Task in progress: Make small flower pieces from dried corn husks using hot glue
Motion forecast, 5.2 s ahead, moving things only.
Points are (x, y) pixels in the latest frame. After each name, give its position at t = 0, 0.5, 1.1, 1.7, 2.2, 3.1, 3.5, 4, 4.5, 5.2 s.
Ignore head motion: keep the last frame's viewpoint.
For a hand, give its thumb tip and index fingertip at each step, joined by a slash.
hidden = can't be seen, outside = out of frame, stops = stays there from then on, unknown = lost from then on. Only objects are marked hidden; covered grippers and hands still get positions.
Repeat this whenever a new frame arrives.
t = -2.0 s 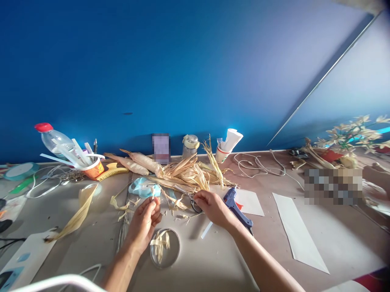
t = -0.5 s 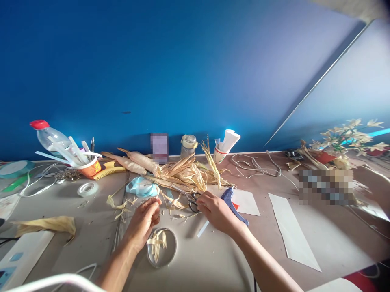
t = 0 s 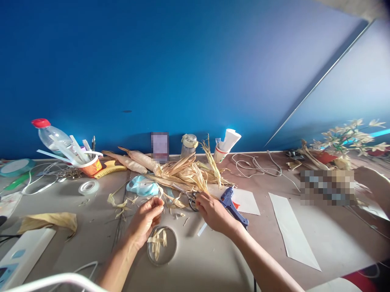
small corn husk flower piece: (162, 200) (161, 201) (163, 201) (171, 207) (164, 205) (170, 206) stops
left hand: (164, 206)/(162, 205) (162, 202)/(162, 206) (164, 203)/(162, 207) (171, 207)/(168, 213) (166, 206)/(160, 212) (168, 205)/(166, 211) (171, 204)/(170, 211) (170, 206)/(166, 213) (170, 206)/(164, 214) (172, 207)/(164, 217)
right hand: (201, 204)/(199, 210) (201, 199)/(198, 204) (194, 214)/(192, 219) (178, 206)/(173, 211) (202, 185)/(198, 190) (170, 201)/(174, 208) (172, 200)/(173, 206) (175, 195)/(176, 203) (172, 201)/(173, 207) (174, 197)/(184, 206)

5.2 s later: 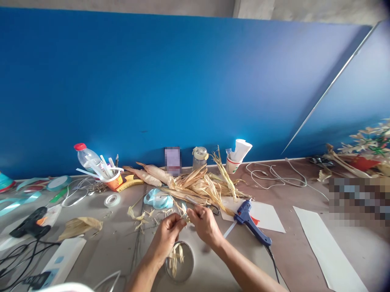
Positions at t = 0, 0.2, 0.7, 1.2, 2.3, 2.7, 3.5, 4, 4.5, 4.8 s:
left hand: (187, 219)/(180, 229) (185, 219)/(182, 228) (182, 218)/(179, 226) (184, 218)/(184, 221) (183, 215)/(182, 224) (186, 216)/(181, 226) (182, 213)/(187, 220) (187, 218)/(183, 227) (181, 216)/(181, 218) (178, 213)/(178, 214)
right hand: (189, 210)/(199, 219) (188, 207)/(194, 224) (186, 215)/(185, 222) (188, 207)/(191, 223) (191, 203)/(187, 221) (186, 216)/(182, 219) (190, 211)/(190, 220) (191, 209)/(193, 219) (199, 199)/(201, 205) (197, 200)/(200, 208)

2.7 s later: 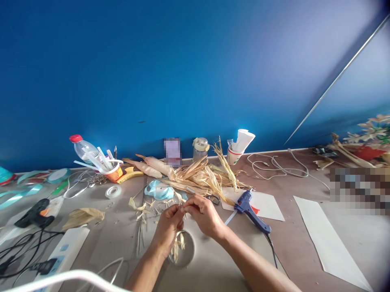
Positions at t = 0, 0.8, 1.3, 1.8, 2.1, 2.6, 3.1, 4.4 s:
left hand: (186, 206)/(181, 216) (182, 204)/(187, 211) (187, 209)/(183, 217) (181, 206)/(181, 208) (178, 204)/(178, 205) (183, 209)/(180, 208) (185, 208)/(184, 205) (186, 207)/(183, 215)
right hand: (187, 207)/(183, 210) (190, 201)/(190, 210) (191, 200)/(193, 209) (199, 190)/(201, 196) (197, 191)/(200, 198) (190, 198)/(194, 205) (184, 206)/(187, 210) (187, 205)/(186, 216)

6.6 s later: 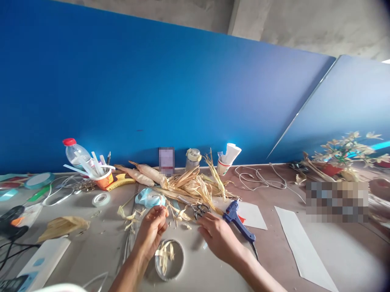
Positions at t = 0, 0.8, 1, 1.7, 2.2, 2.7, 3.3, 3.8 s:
black-handled scissors: (197, 210) (198, 214) (202, 216) (184, 225) (179, 224) (189, 220) (197, 213) (203, 207)
small corn husk flower piece: (166, 208) (166, 209) (166, 208) (167, 208) (171, 212) (169, 211) (172, 212) (175, 215)
left hand: (166, 209)/(164, 210) (168, 209)/(165, 211) (168, 209)/(165, 212) (168, 208)/(165, 208) (170, 211)/(168, 211) (170, 210)/(169, 210) (173, 212)/(170, 214) (175, 214)/(171, 216)
right hand: (203, 225)/(200, 231) (204, 217)/(198, 208) (210, 223)/(202, 211) (184, 234)/(184, 234) (183, 237)/(177, 233) (189, 224)/(186, 219) (190, 212)/(181, 202) (179, 213)/(177, 220)

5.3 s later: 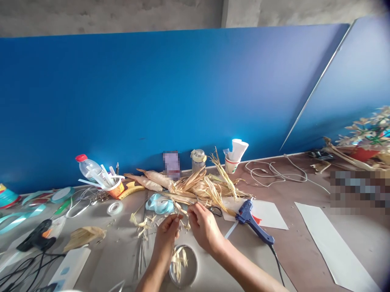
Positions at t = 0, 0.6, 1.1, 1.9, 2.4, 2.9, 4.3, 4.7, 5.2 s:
left hand: (180, 217)/(183, 217) (186, 220)/(190, 220) (183, 220)/(186, 221) (180, 217)/(180, 230) (181, 219)/(182, 218) (179, 220)/(181, 218) (182, 219)/(180, 221) (176, 217)/(173, 216) (179, 218)/(178, 218)
right hand: (192, 213)/(189, 218) (189, 217)/(188, 223) (187, 218)/(187, 225) (185, 219)/(184, 223) (180, 221)/(185, 229) (181, 222)/(186, 228) (181, 219)/(183, 233) (183, 224)/(182, 227) (183, 223)/(182, 227)

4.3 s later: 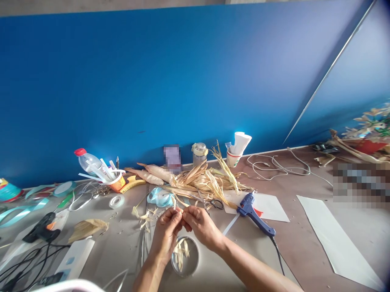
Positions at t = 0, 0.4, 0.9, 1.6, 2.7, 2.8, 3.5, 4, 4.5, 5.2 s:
left hand: (184, 212)/(182, 214) (177, 210)/(175, 209) (180, 211)/(179, 211) (179, 212)/(178, 210) (178, 210)/(180, 208) (180, 212)/(180, 208) (182, 210)/(180, 223) (181, 210)/(179, 223) (182, 210)/(177, 217) (175, 208)/(176, 207)
right hand: (182, 213)/(184, 226) (185, 217)/(183, 220) (185, 216)/(183, 220) (184, 217)/(185, 220) (180, 216)/(186, 221) (180, 216)/(186, 221) (192, 207)/(191, 215) (192, 207)/(195, 220) (192, 207)/(196, 220) (193, 202)/(198, 214)

